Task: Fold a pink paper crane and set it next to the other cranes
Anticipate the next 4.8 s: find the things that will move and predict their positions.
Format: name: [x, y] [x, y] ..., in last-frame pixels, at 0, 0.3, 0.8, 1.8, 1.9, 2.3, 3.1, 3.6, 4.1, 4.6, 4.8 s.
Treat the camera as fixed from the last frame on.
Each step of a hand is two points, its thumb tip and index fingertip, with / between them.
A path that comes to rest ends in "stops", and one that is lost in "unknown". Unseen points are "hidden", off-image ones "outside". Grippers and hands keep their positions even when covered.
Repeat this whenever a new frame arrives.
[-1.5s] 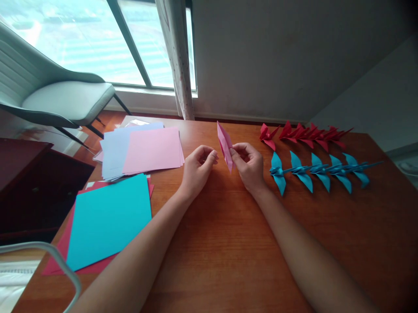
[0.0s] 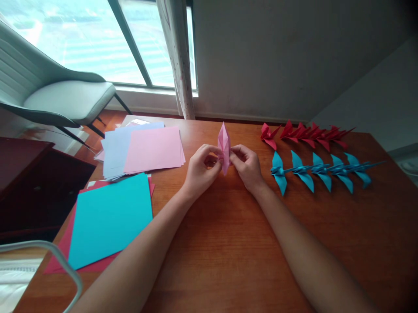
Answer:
pink folded origami paper: [224, 149] [223, 149] [221, 148] [221, 148] [222, 149] [220, 150] [214, 149] [212, 147] [210, 145] [226, 161] [228, 159]
left hand: [224, 161]/[223, 157] [224, 157]/[221, 157] [225, 156]/[220, 160] [222, 153]/[220, 149] [223, 154]/[221, 151] [225, 155]/[221, 158] [222, 152]/[215, 158] [218, 149]/[213, 153] [216, 147]/[211, 151] [231, 162]/[227, 164] [230, 162]/[228, 165]
right hand: [226, 152]/[227, 156] [225, 153]/[226, 157] [223, 157]/[224, 161] [224, 154]/[227, 154] [225, 154]/[226, 152] [224, 155]/[224, 155] [219, 157]/[222, 160] [216, 160]/[218, 165] [214, 164]/[217, 167] [225, 154]/[226, 153] [227, 152]/[228, 151]

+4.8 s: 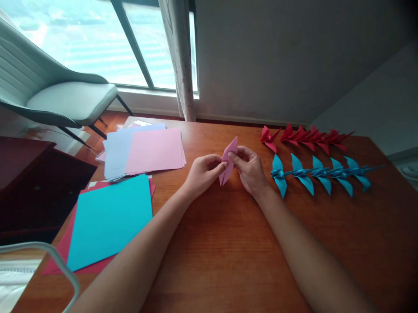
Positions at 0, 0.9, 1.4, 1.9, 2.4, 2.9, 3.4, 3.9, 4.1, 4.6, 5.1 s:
pink folded origami paper: [229, 161] [232, 162] [231, 154] [230, 154] [223, 148] [227, 149] [225, 152] stops
left hand: [231, 164]/[228, 167] [231, 166]/[225, 168] [228, 161]/[229, 167] [226, 161]/[227, 167] [223, 155]/[224, 161] [227, 158]/[227, 162] [225, 157]/[228, 161] [225, 158]/[229, 162] [225, 157]/[229, 160] [223, 155]/[217, 148] [224, 156]/[221, 153]
right hand: [227, 155]/[228, 154] [242, 144]/[238, 147] [244, 144]/[246, 145] [235, 148]/[240, 147] [230, 153]/[232, 153] [225, 157]/[228, 149] [224, 158]/[225, 155] [226, 157]/[229, 149] [224, 156]/[230, 148] [224, 154]/[227, 152] [225, 155]/[226, 152]

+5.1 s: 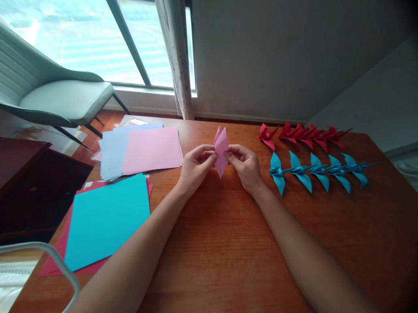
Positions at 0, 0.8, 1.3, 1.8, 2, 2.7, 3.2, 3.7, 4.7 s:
left hand: [222, 155]/[219, 152] [220, 155]/[218, 151] [221, 155]/[219, 151] [221, 157]/[220, 153] [220, 157]/[219, 154] [219, 152]/[219, 154] [223, 155]/[220, 152] [223, 155]/[217, 143] [223, 155]/[221, 156]

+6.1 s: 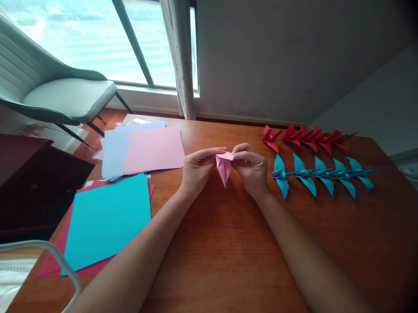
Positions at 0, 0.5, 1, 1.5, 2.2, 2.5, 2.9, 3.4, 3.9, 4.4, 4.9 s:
pink folded origami paper: [224, 165] [223, 165] [224, 149] [217, 143] [218, 141] [222, 146] [223, 147] [222, 151] [226, 159] [220, 170] [228, 155]
left hand: [224, 157]/[226, 152] [224, 156]/[226, 152] [226, 155]/[226, 153] [222, 151]/[224, 154] [222, 152]/[224, 153] [226, 155]/[226, 156] [227, 155]/[228, 155] [228, 157]/[227, 159] [228, 156]/[226, 157] [221, 152]/[218, 154] [230, 160]/[226, 164]
right hand: [228, 160]/[228, 161] [228, 160]/[227, 161] [228, 157]/[228, 152] [225, 160]/[219, 157] [225, 162]/[220, 151] [230, 156]/[225, 154] [230, 152]/[228, 152] [228, 154]/[227, 150] [225, 157]/[228, 159] [218, 167]/[223, 168] [226, 155]/[228, 156]

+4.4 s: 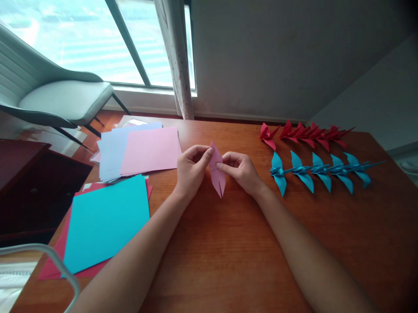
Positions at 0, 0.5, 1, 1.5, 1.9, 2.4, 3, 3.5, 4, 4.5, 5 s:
pink folded origami paper: [217, 170] [225, 154] [224, 152] [228, 153] [229, 155] [224, 152] [217, 148] [216, 147] [216, 146] [220, 146] [221, 147]
left hand: [218, 151]/[215, 154] [227, 159]/[223, 163] [227, 158]/[228, 163] [228, 162]/[227, 170] [229, 165]/[227, 172] [225, 159]/[224, 167] [218, 152]/[222, 158] [214, 151]/[220, 153] [217, 149]/[223, 151] [220, 152]/[225, 154] [223, 153]/[227, 156]
right hand: [215, 166]/[220, 167] [223, 154]/[225, 155] [225, 152]/[224, 151] [235, 145]/[237, 143] [235, 145]/[233, 143] [227, 152]/[227, 150] [220, 163]/[210, 160] [220, 165]/[208, 157] [230, 153]/[227, 145] [225, 152]/[223, 150] [227, 149]/[225, 152]

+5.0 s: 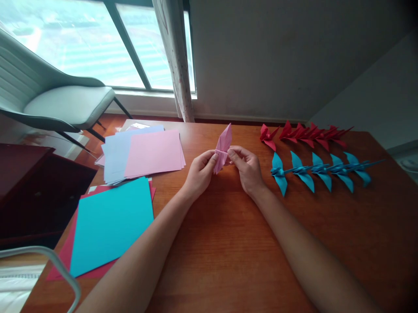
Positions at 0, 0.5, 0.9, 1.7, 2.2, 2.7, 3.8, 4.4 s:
left hand: [224, 154]/[228, 158] [224, 155]/[229, 159] [224, 155]/[229, 159] [224, 154]/[225, 156] [225, 157]/[223, 160] [222, 157]/[228, 158] [226, 160]/[224, 164] [223, 160]/[221, 164]
right hand: [228, 151]/[226, 153] [226, 152]/[225, 153] [226, 153]/[225, 153] [224, 159]/[223, 154] [227, 156]/[225, 155] [227, 151]/[227, 153] [223, 158]/[223, 159] [225, 157]/[224, 161]

